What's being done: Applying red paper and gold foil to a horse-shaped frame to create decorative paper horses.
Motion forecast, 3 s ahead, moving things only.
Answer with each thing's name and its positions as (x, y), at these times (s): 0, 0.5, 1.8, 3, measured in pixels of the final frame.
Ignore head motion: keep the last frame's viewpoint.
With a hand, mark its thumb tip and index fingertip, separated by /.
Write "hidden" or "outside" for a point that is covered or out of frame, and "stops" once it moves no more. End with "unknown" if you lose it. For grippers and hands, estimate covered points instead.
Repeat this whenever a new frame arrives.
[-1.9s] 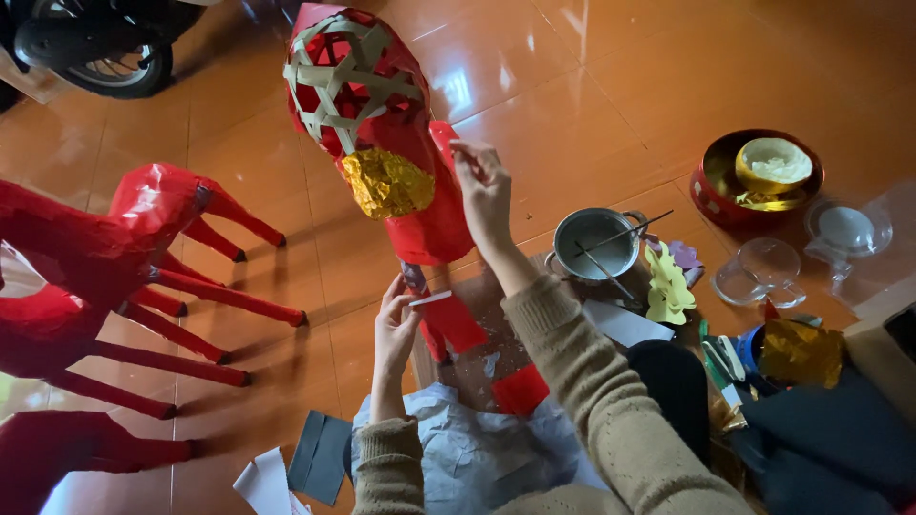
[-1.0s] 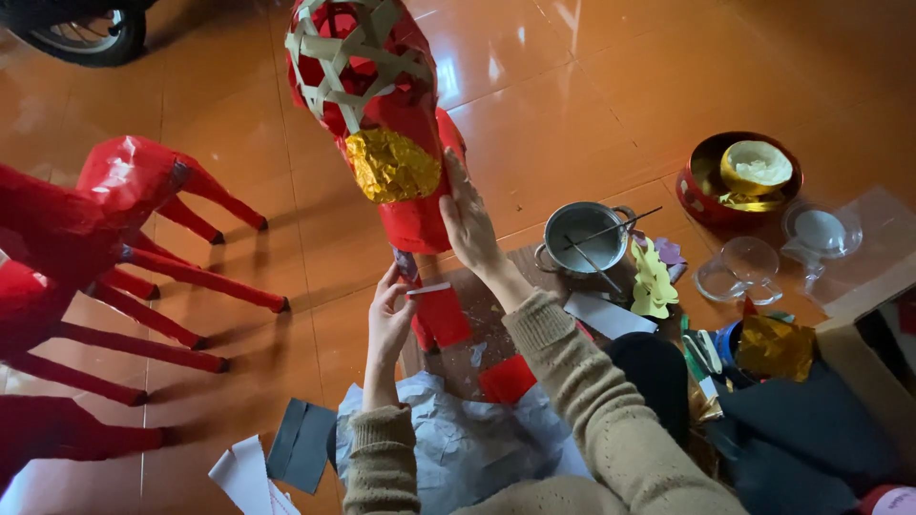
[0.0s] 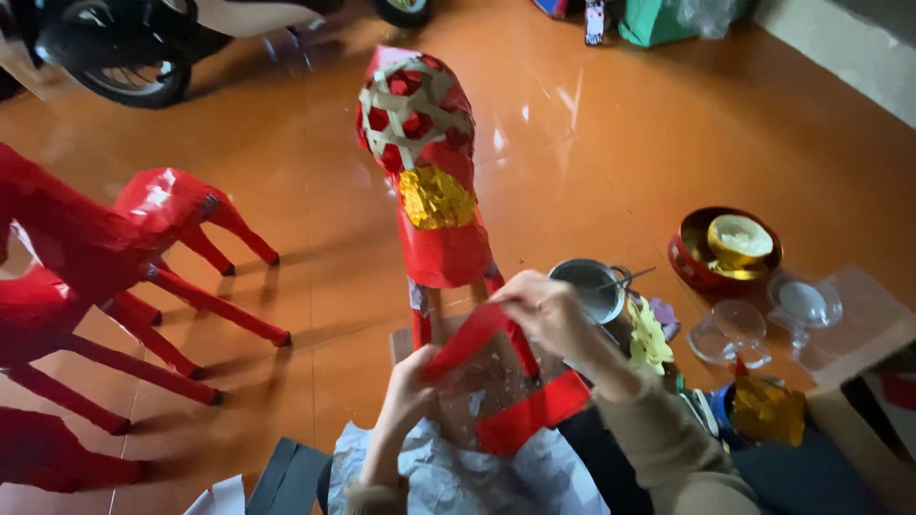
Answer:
red paper strip: (467, 338) (386, 61) (402, 75) (410, 75)
left hand: (456, 374)/(444, 365) (281, 130)/(265, 109) (314, 134)/(308, 86) (361, 143)/(361, 113)
right hand: (496, 308)/(492, 305) (520, 12)/(513, 20) (484, 66)/(463, 59) (471, 98)/(454, 90)

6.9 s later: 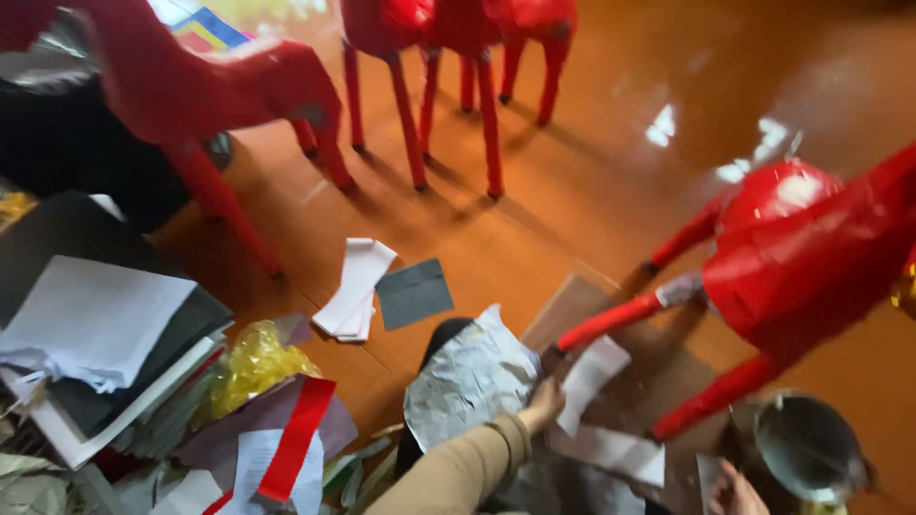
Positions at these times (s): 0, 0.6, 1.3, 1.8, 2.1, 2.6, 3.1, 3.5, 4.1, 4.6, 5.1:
red paper strip: (588, 379) (609, 397) (602, 396) (608, 397) (612, 400) (608, 403) (645, 395) (674, 389) (727, 422) outside outside
thin glue applicator stick: hidden (668, 502) (631, 473) (642, 472) (643, 388) (656, 413) (686, 454) hidden hidden hidden hidden
left hand: (566, 387)/(565, 386) (594, 418)/(590, 399) (582, 422)/(578, 426) (586, 437)/(575, 417) (593, 446)/(585, 427) (590, 440)/(586, 432) (635, 392)/(646, 395) (661, 372)/(676, 377) (700, 389)/(710, 408) (741, 317)/(757, 301) outside

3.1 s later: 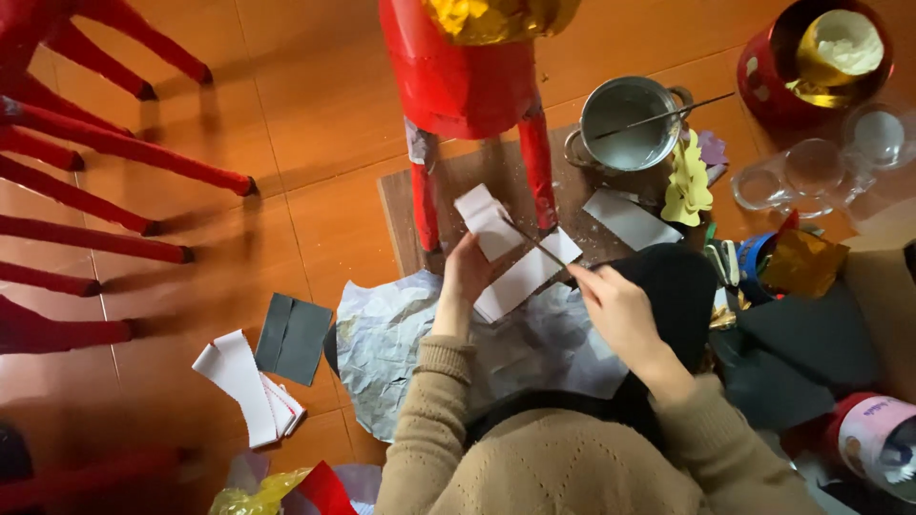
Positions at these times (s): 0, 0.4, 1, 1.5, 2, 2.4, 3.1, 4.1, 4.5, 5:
red paper strip: (488, 223) (483, 204) (497, 206) (497, 71) outside outside outside outside outside outside
left hand: (480, 230)/(489, 222) (468, 206)/(483, 195) (476, 210)/(495, 216) (360, 184)/(347, 161) outside outside outside outside outside outside
right hand: (582, 284)/(567, 272) (634, 284)/(620, 265) (518, 226)/(511, 226) outside unknown

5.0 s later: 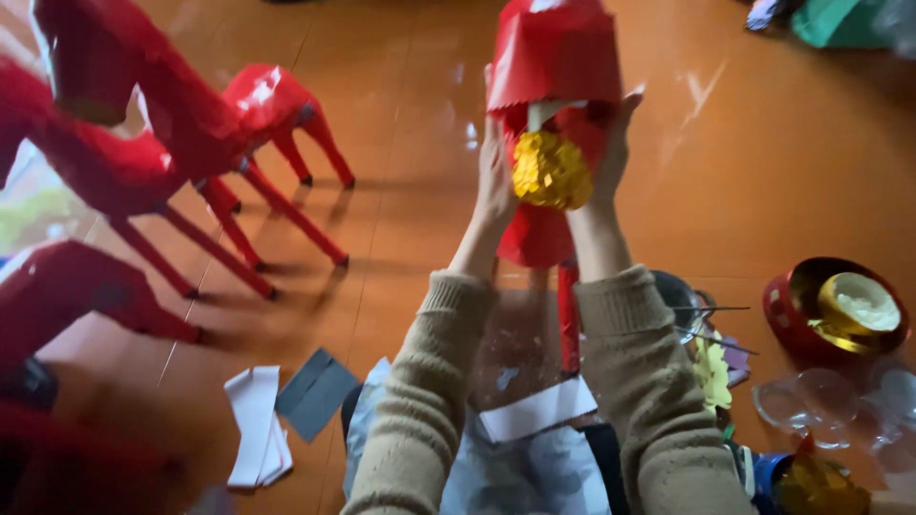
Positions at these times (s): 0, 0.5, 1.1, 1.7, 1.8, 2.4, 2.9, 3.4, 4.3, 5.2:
red paper strip: hidden (534, 399) (561, 421) (555, 423) (553, 419) (521, 374) (513, 367) (506, 363) stops
thin glue applicator stick: hidden hidden (669, 331) (637, 341) (638, 336) (667, 343) (526, 350) (520, 382) (512, 331) (509, 332)
left hand: (516, 134)/(512, 96) (449, 260)/(454, 255) (533, 433)/(515, 415) (524, 412)/(518, 414) (524, 423)/(516, 413) (491, 389)/(494, 391) (507, 406)/(502, 403) (509, 399)/(509, 400) (505, 384)/(502, 389) (505, 384)/(501, 392)
right hand: (638, 92)/(592, 113) (652, 261)/(672, 244) (691, 352)/(692, 355) (639, 374)/(620, 378) (640, 371)/(621, 372) (666, 382)/(645, 372) (554, 381)/(541, 371) (553, 419)/(541, 406) (532, 372)/(522, 355) (514, 354)/(518, 367)

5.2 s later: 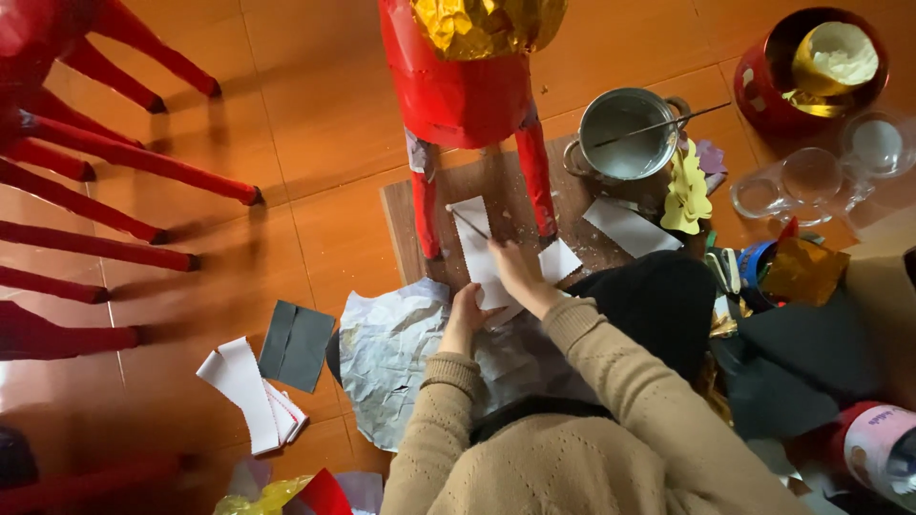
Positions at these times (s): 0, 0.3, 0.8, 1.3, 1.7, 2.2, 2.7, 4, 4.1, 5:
red paper strip: (479, 252) (481, 241) (486, 227) (496, 213) (514, 130) outside outside outside outside outside
thin glue applicator stick: (474, 227) (525, 257) (643, 177) (636, 170) stops
left hand: (485, 275)/(483, 281) (480, 260)/(486, 253) (471, 217)/(475, 221) (489, 241)/(457, 212) (407, 209)/(401, 194) outside outside outside outside outside
right hand: (487, 247)/(494, 257) (555, 292)/(544, 282) (663, 216)/(659, 206) (524, 214)/(526, 214) (670, 83)/(670, 74) outside outside outside outside outside

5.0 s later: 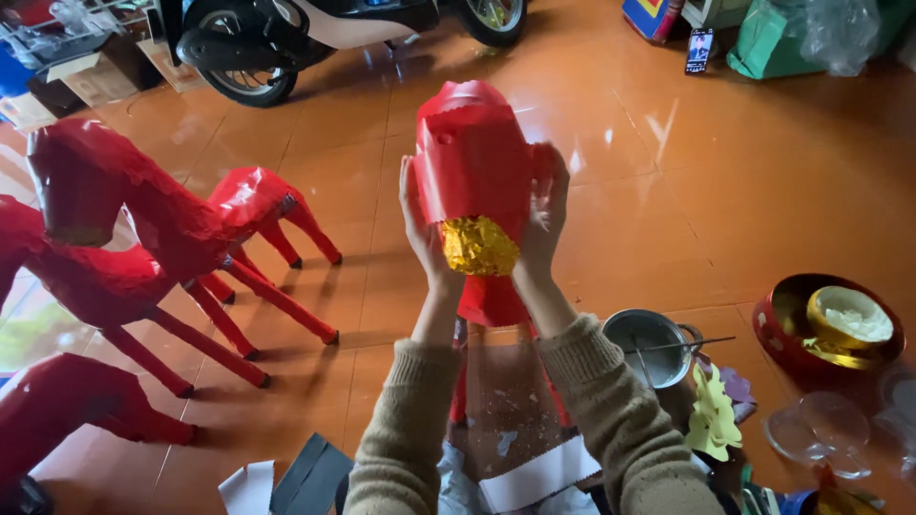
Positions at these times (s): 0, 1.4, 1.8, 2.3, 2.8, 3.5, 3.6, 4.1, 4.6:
red paper strip: (477, 177) (508, 186) (508, 186) (508, 186) (508, 186) hidden hidden hidden hidden
red paper strip: (540, 475) (565, 457) (573, 464) (571, 455) (526, 410) (529, 419) (531, 421) (532, 424) (521, 421)
thin glue applicator stick: (643, 365) (656, 355) (661, 367) (647, 371) (644, 377) (544, 402) (534, 394) (545, 504) (538, 411)
left hand: (438, 198)/(413, 162) (541, 477)/(511, 459) (530, 465)/(528, 457) (530, 445)/(524, 439) (519, 435)/(511, 438) (536, 454)/(533, 445) (543, 475)/(533, 458) outside/(531, 482) (543, 493)/(527, 461)
right hand: (531, 178)/(548, 146) (661, 396)/(672, 369) (689, 387)/(691, 390) (660, 415)/(663, 405) (662, 400)/(650, 390) (575, 431)/(556, 413) (567, 431)/(551, 410) outside (553, 439)/(557, 440)

